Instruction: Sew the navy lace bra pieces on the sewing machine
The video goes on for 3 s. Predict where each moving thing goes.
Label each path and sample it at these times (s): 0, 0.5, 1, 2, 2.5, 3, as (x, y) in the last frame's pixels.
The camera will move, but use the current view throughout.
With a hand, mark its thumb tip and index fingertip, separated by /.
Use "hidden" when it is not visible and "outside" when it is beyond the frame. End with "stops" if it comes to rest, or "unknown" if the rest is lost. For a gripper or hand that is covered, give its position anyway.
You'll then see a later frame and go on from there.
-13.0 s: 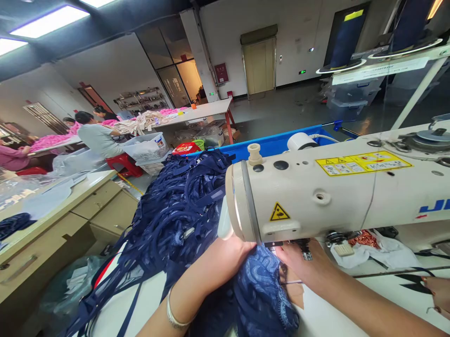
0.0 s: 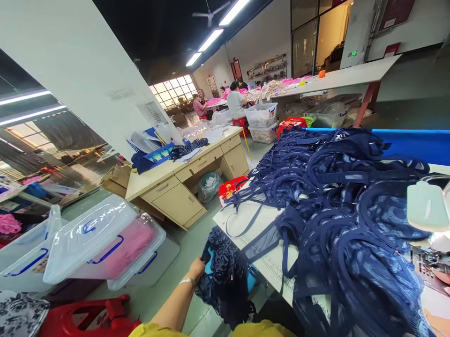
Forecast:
navy lace bra piece: hidden hidden (326, 235) (371, 255) (379, 279) (389, 299)

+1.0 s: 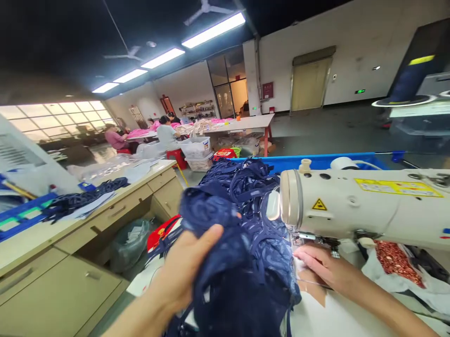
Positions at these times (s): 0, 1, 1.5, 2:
navy lace bra piece: (221, 253) (264, 252) (278, 268) (283, 281)
left hand: (227, 228)/(225, 220) (271, 217)/(271, 214) (285, 230)/(285, 216) (286, 234)/(288, 234)
right hand: (304, 254)/(296, 257) (296, 245)/(282, 239) (304, 264)/(287, 255) (298, 254)/(286, 248)

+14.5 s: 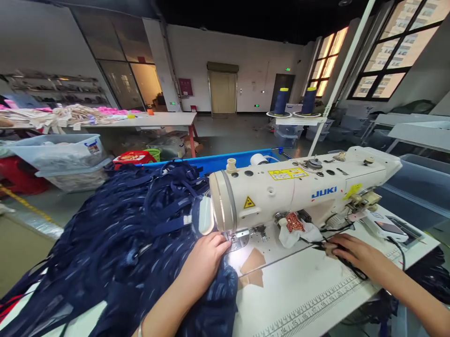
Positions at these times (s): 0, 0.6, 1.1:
navy lace bra piece: (214, 300) (212, 312) (212, 317)
small thread scissors: (329, 249) (265, 262) (251, 262)
right hand: (337, 251)/(328, 243) (261, 256)/(255, 246) (248, 250)/(244, 245)

